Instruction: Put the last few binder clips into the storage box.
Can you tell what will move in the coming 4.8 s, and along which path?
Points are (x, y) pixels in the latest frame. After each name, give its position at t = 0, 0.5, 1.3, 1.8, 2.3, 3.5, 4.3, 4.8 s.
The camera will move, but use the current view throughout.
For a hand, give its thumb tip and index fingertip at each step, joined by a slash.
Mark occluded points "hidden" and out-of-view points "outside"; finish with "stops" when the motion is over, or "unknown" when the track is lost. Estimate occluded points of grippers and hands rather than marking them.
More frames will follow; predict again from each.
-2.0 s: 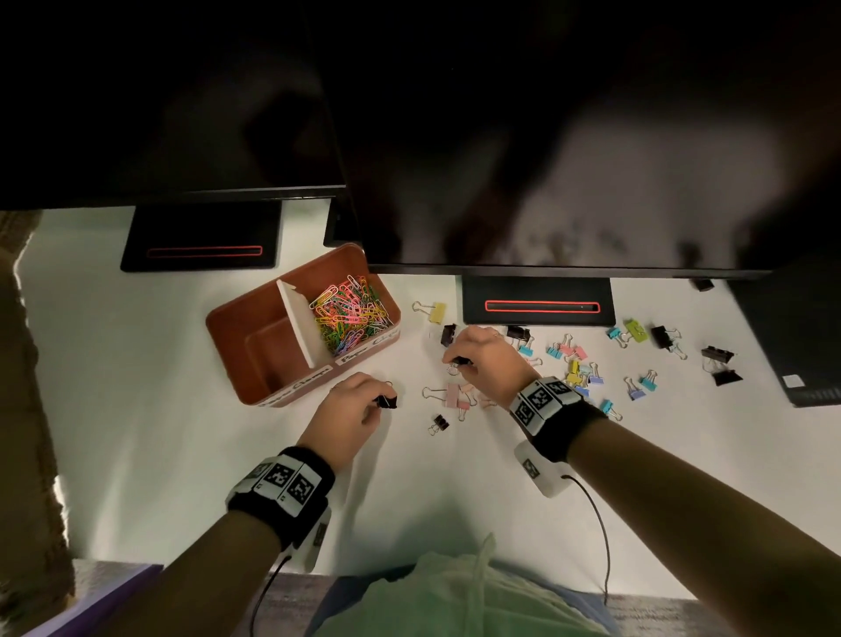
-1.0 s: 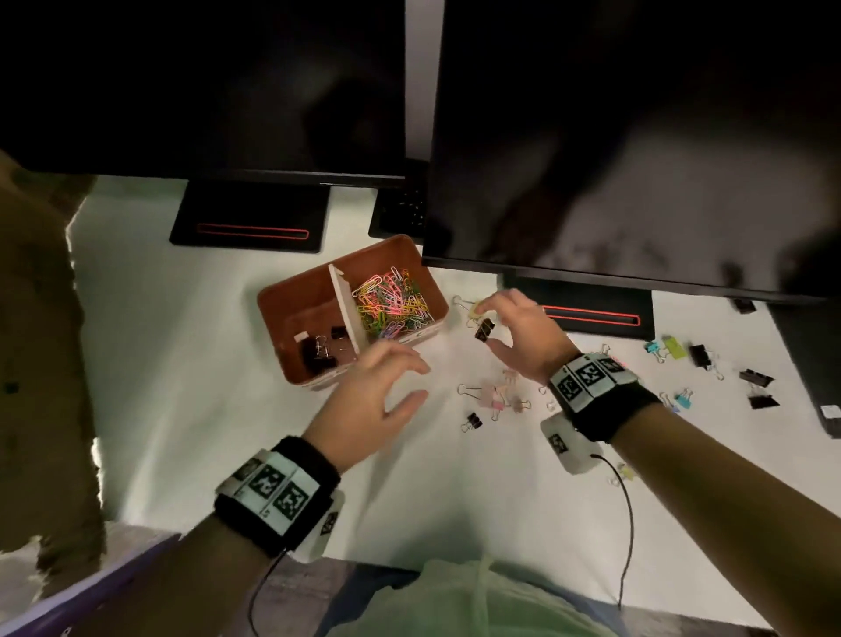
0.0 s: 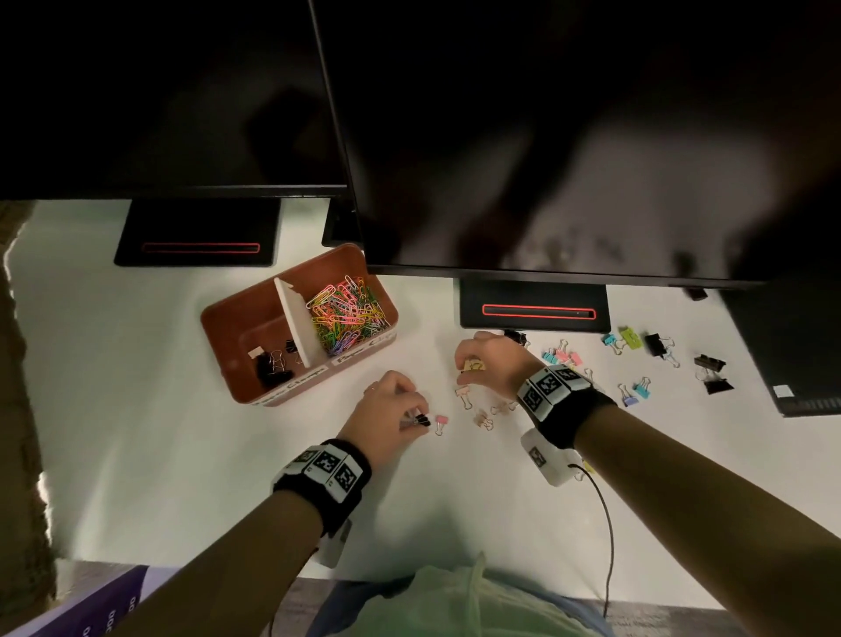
black binder clip: (409, 357) (364, 374) hidden hidden hidden hidden hidden hidden
yellow binder clip: (473, 365) (372, 358) hidden hidden hidden hidden hidden hidden
small black binder clip: (422, 419) (332, 392) hidden hidden hidden hidden hidden hidden
pale pink binder clip: (359, 397) (314, 396) (252, 339) stops
left hand: (427, 428)/(427, 416) (332, 402)/(332, 394) (445, 440)/(476, 397) (439, 417)/(464, 402) (410, 422)/(415, 417) (484, 436)/(503, 398) (444, 404)/(451, 396) (342, 371)/(345, 361)
right hand: (458, 378)/(460, 370) (358, 377)/(353, 362) (496, 380)/(502, 334) (489, 391)/(480, 370) (440, 386)/(449, 382) (530, 421)/(507, 360) (506, 386)/(500, 386) (417, 368)/(411, 364)

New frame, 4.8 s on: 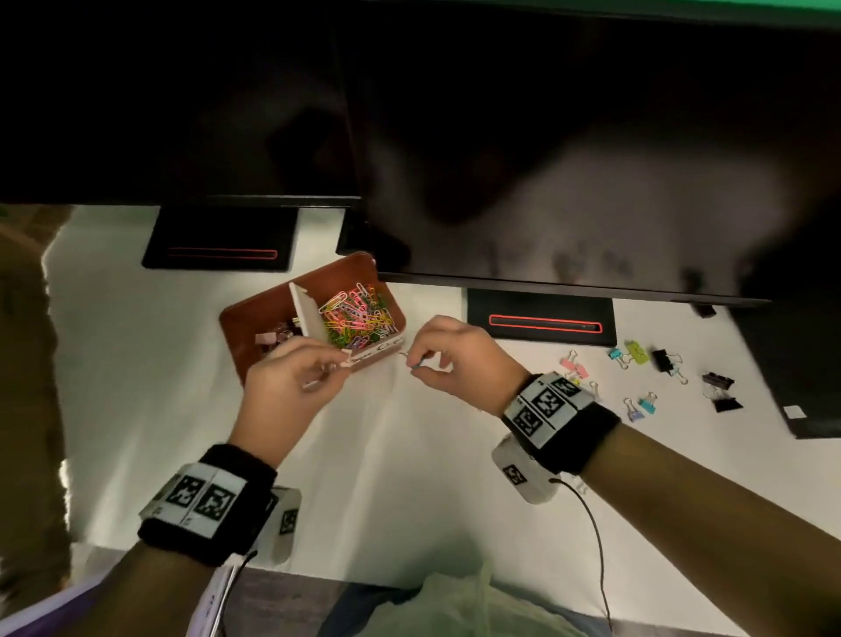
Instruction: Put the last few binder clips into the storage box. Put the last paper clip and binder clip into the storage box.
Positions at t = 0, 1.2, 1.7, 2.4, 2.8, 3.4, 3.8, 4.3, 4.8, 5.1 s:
blue binder clips: hidden (503, 385) (480, 389) (457, 401) (290, 350) hidden hidden hidden hidden hidden
small pink binder clip: hidden (523, 406) (517, 407) (510, 417) (381, 379) hidden hidden hidden hidden hidden
teal and lavender binder clips: (641, 407) (641, 407) (641, 407) (641, 407) (641, 407) (641, 407) (641, 407) (618, 410) (610, 412) (606, 407)
pink binder clips: (573, 366) (573, 366) (573, 366) (573, 366) (573, 366) (573, 366) (573, 366) (556, 377) (539, 388) (527, 381)
small yellow binder clip: hidden hidden (573, 388) (573, 388) (573, 388) (573, 388) (573, 388) (562, 397) (546, 400) (538, 397)
left hand: (347, 373)/(350, 362) (489, 412)/(503, 384) (482, 413)/(474, 391) (461, 415)/(453, 410) (323, 355)/(315, 357) (407, 347)/(416, 339) (582, 412)/(597, 372) (577, 414)/(582, 383) (552, 401)/(553, 389) (540, 396)/(545, 386)
right hand: (419, 373)/(413, 368) (524, 412)/(513, 408) (512, 408)/(511, 399) (504, 424)/(501, 412) (382, 385)/(376, 382) (462, 390)/(458, 369) (628, 439)/(643, 389) (614, 423)/(605, 400) (609, 411)/(589, 394) (602, 404)/(588, 400)

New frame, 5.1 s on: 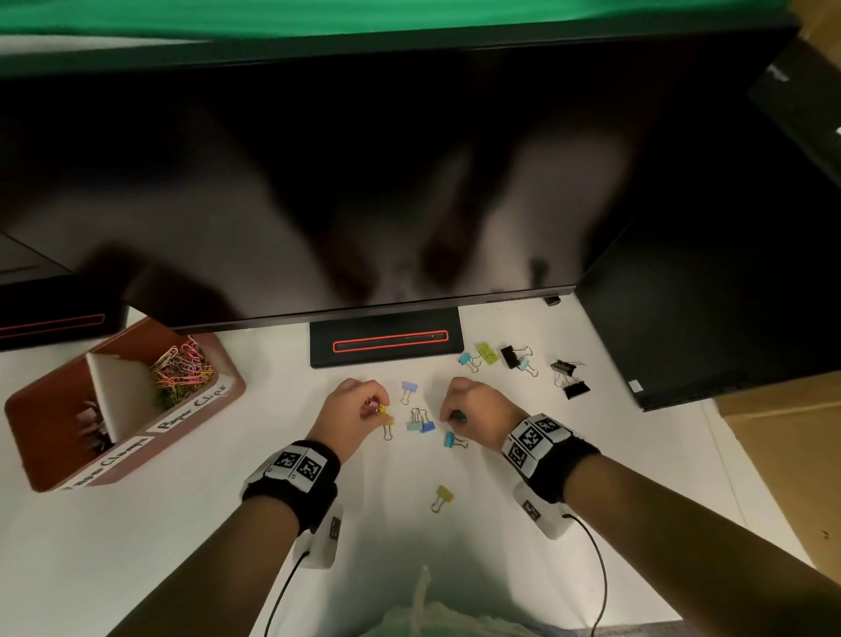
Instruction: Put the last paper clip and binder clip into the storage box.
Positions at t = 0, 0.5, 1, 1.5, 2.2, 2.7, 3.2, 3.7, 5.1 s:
teal and lavender binder clips: (457, 416) (397, 419) (324, 422) hidden hidden hidden hidden hidden hidden
pink binder clips: (371, 406) (337, 417) (208, 421) hidden hidden hidden hidden hidden hidden
blue binder clip: (427, 426) (427, 426) (427, 426) (427, 426) (427, 426) (427, 426) (408, 421) (394, 403) (352, 425)
lavender binder clip: (409, 387) (409, 387) (409, 387) (409, 387) (409, 387) (409, 387) (409, 387) (412, 385) (358, 424)
lime green binder clip: (486, 352) (486, 352) (486, 352) (486, 352) (486, 352) (486, 352) (486, 352) (486, 352) (466, 372)
teal binder clip: (465, 359) (465, 359) (465, 359) (465, 359) (465, 359) (465, 359) (465, 359) (465, 359) (457, 377)
left hand: (387, 418)/(387, 409) (349, 430)/(346, 424) (232, 434)/(227, 426) (15, 431)/(42, 400) (390, 443)/(395, 416) (389, 441)/(387, 428) (413, 429)/(416, 420) (403, 407)/(402, 395) (367, 428)/(370, 426)
right hand: (449, 415)/(440, 413) (412, 421)/(398, 414) (319, 424)/(305, 425) (46, 441)/(34, 419) (436, 512)/(424, 493) (458, 488)/(459, 485) (458, 444)/(452, 436) (484, 417)/(466, 399) (457, 379)/(459, 371)

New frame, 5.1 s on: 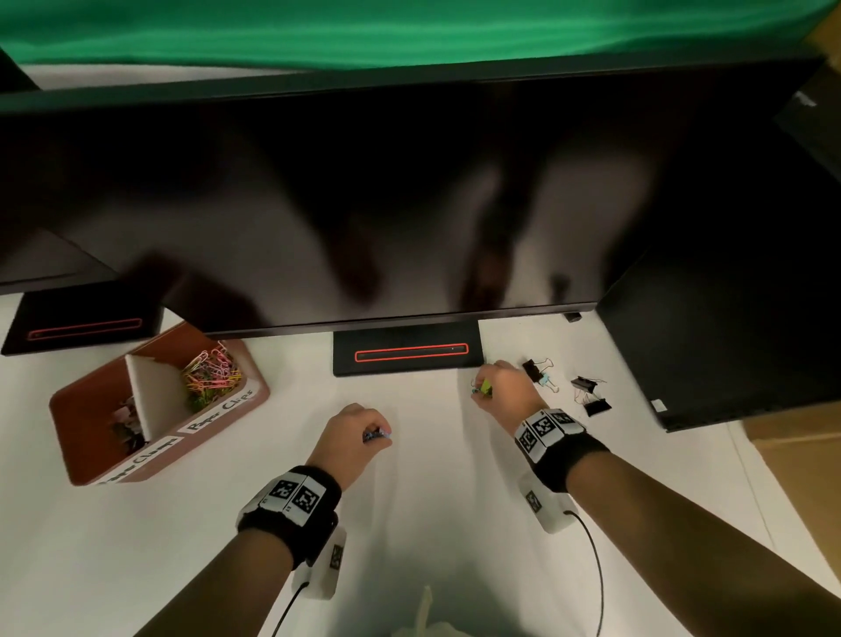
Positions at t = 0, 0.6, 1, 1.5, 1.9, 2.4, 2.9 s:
lime green binder clip: (485, 386) (165, 402) (123, 408) (123, 408) hidden hidden hidden
black and light blue binder clips: (534, 372) (534, 372) (534, 372) (534, 372) (546, 365) (501, 397) (307, 419)
pair of black binder clips: (590, 395) (590, 395) (590, 395) (589, 401) (588, 406) (556, 407) (408, 414)
left hand: (387, 438)/(390, 435) (85, 395)/(90, 397) outside/(56, 385) (449, 398)/(459, 355) (543, 396)/(576, 374) (513, 403)/(513, 395) (327, 426)/(325, 413)
right hand: (476, 392)/(478, 384) (125, 426)/(124, 408) (100, 420)/(108, 401) (528, 398)/(536, 355) (599, 418)/(569, 374) (553, 415)/(545, 394) (403, 432)/(396, 409)

